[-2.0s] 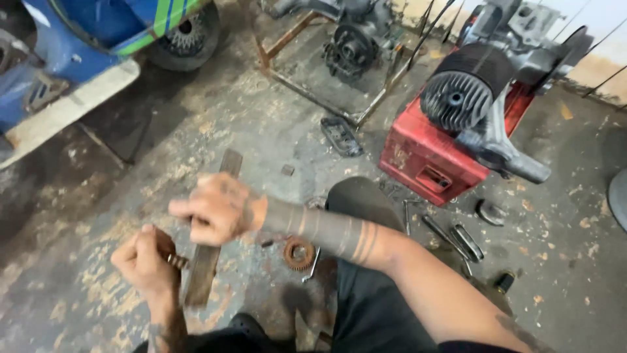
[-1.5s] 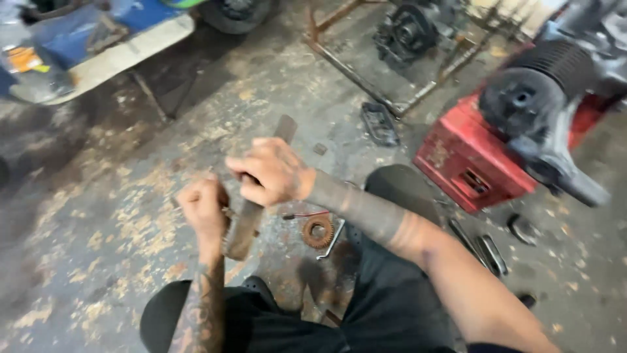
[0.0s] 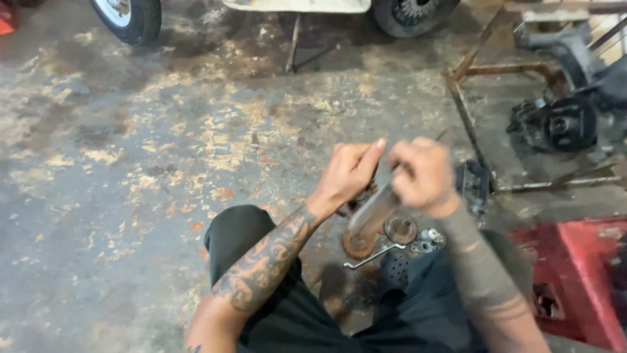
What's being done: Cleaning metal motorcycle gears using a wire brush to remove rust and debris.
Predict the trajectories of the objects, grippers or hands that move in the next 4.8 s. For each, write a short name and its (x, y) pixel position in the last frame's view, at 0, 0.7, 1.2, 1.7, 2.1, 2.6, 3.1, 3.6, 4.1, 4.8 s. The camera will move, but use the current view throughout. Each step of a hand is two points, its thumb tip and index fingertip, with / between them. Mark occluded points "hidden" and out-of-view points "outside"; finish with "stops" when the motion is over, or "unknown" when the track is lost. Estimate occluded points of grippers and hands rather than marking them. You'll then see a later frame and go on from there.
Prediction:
wooden-handled wire brush: (387, 199) (420, 166) (401, 182) (386, 206) (415, 171) (398, 191) (384, 212) (407, 185) (423, 171) (460, 148)
large steel ring gear: (361, 193) (367, 192) (360, 198) (361, 199) (363, 199) (360, 200) (364, 193) (363, 183) (366, 186) (354, 173)
left hand: (379, 140)/(367, 165) (382, 140)/(372, 163) (382, 146)/(377, 168) (382, 147)/(377, 165) (388, 156)/(388, 159) (389, 154)/(390, 159) (376, 140)/(368, 162) (369, 133)/(363, 162) (374, 135)/(366, 163) (332, 114)/(343, 148)
right hand: (400, 170)/(399, 164) (428, 142)/(423, 142) (411, 158)/(406, 153) (392, 181)/(387, 173) (421, 147)/(416, 144) (406, 162)/(405, 155) (388, 192)/(388, 184) (415, 163)/(415, 157) (429, 145)/(424, 142) (463, 122)/(460, 125)

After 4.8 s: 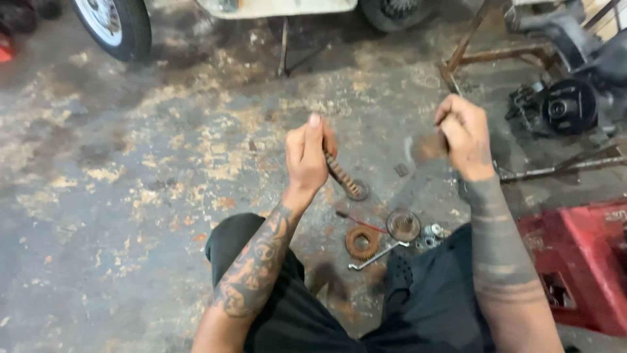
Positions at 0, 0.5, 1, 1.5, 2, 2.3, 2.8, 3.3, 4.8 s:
wooden-handled wire brush: (443, 143) (365, 205) (372, 205) (419, 167) (384, 192) (410, 171) (377, 199) (435, 145) outside
large steel ring gear: (340, 174) (351, 170) (346, 165) (351, 176) (344, 179) (344, 188) (343, 185) (337, 174) (317, 294)
left hand: (313, 117)/(328, 150) (323, 121)/(335, 148) (317, 119)/(334, 154) (332, 124)/(340, 160) (337, 127)/(337, 159) (343, 132)/(338, 168) (333, 133)/(335, 160) (319, 130)/(325, 155) (320, 299)/(310, 280)
right hand: (443, 117)/(441, 121) (353, 182)/(365, 175) (360, 188)/(367, 168) (420, 139)/(424, 142) (384, 161)/(388, 160) (412, 140)/(418, 141) (378, 172)/(383, 172) (437, 115)/(438, 125) outside

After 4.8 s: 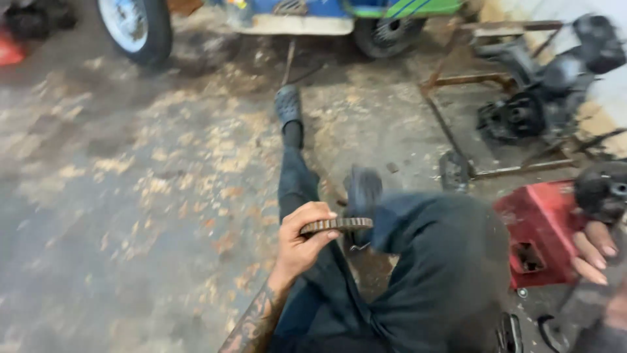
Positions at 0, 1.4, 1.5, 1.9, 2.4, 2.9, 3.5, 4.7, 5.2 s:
wooden-handled wire brush: (591, 299) (372, 234) (364, 241) (355, 229) (350, 225) (344, 220) (350, 233) (354, 239) (352, 237)
left hand: (339, 232)/(332, 215) (339, 235)/(338, 227) (335, 233)/(331, 228) (341, 236)/(339, 231) (341, 239)/(341, 231) (337, 234)/(336, 230) stops
right hand: (616, 238)/(612, 255) (373, 248)/(370, 226) (365, 255)/(365, 231) (354, 246)/(358, 223) (352, 244)/(354, 223) (347, 241)/(350, 219) (352, 250)/(353, 228) stops

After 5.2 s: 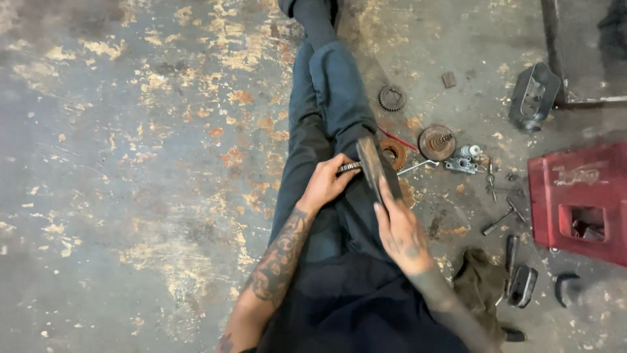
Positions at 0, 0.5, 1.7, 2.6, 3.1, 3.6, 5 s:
wooden-handled wire brush: (377, 186) (384, 196) (372, 199) outside outside outside outside
large steel ring gear: (350, 168) (350, 161) (342, 169) (293, 216) (276, 259) hidden (555, 225)
left hand: (357, 169)/(353, 165) (357, 167)/(353, 162) (348, 173)/(342, 168) (283, 223)/(275, 217) (266, 276)/(256, 272) unknown
right hand: (377, 205)/(384, 174) (384, 222)/(391, 190) (372, 223)/(381, 189) outside outside outside outside

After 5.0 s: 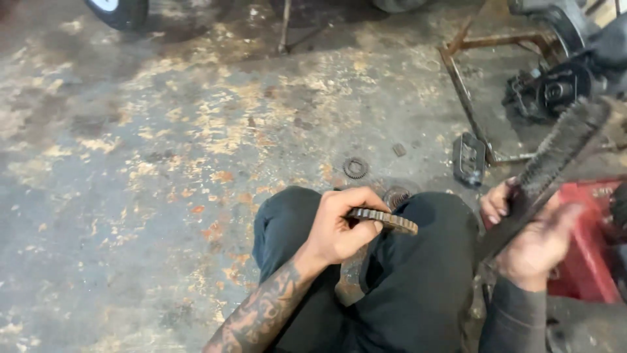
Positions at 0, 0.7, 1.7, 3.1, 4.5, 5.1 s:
wooden-handled wire brush: (539, 186) (412, 63) (392, 110) (377, 131) (357, 149) (358, 144)
large steel ring gear: (382, 221) (366, 93) (340, 140) (339, 137) (333, 133) (332, 132)
left hand: (374, 224)/(381, 212) (364, 38)/(361, 71) (354, 78)/(341, 107) (351, 77)/(340, 105) (340, 72)/(327, 106) (340, 77)/(325, 109)
right hand: (586, 216)/(520, 198) (429, 26)/(420, 50) (386, 83)/(394, 94) (378, 97)/(386, 103) (368, 104)/(372, 109) (368, 107)/(372, 109)

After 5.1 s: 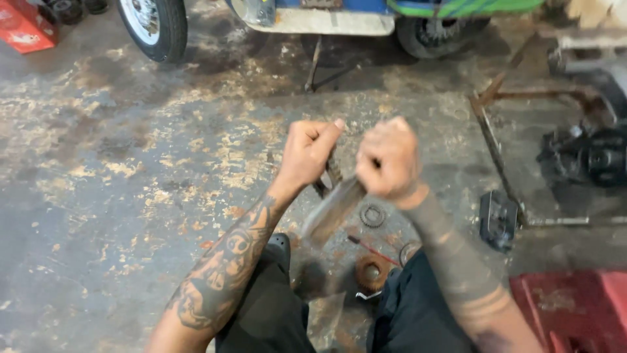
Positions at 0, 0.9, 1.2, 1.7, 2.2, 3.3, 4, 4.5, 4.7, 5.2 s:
wooden-handled wire brush: (351, 191) (353, 178) (357, 176) (354, 193) (380, 163) (387, 149) (361, 176) (383, 148) (361, 176) (364, 164)
large steel ring gear: (326, 176) (322, 169) (325, 167) (328, 177) (326, 162) (331, 159) (327, 160) (331, 153) (326, 162) (324, 155)
left hand: (337, 122)/(321, 152) (332, 117)/(319, 151) (333, 115)/(321, 148) (335, 117)/(327, 152) (316, 106)/(318, 140) (323, 99)/(322, 135) (321, 101)/(321, 134) (321, 100)/(321, 134) (323, 103)/(323, 138) (317, 99)/(320, 132)
right hand: (363, 154)/(368, 156) (362, 147)/(371, 150) (369, 146)/(374, 150) (374, 147)/(377, 150) (389, 133)/(394, 142) (391, 125)/(392, 131) (375, 139)/(378, 143) (387, 126)/(390, 135) (370, 140)/(372, 141) (378, 131)/(379, 136)

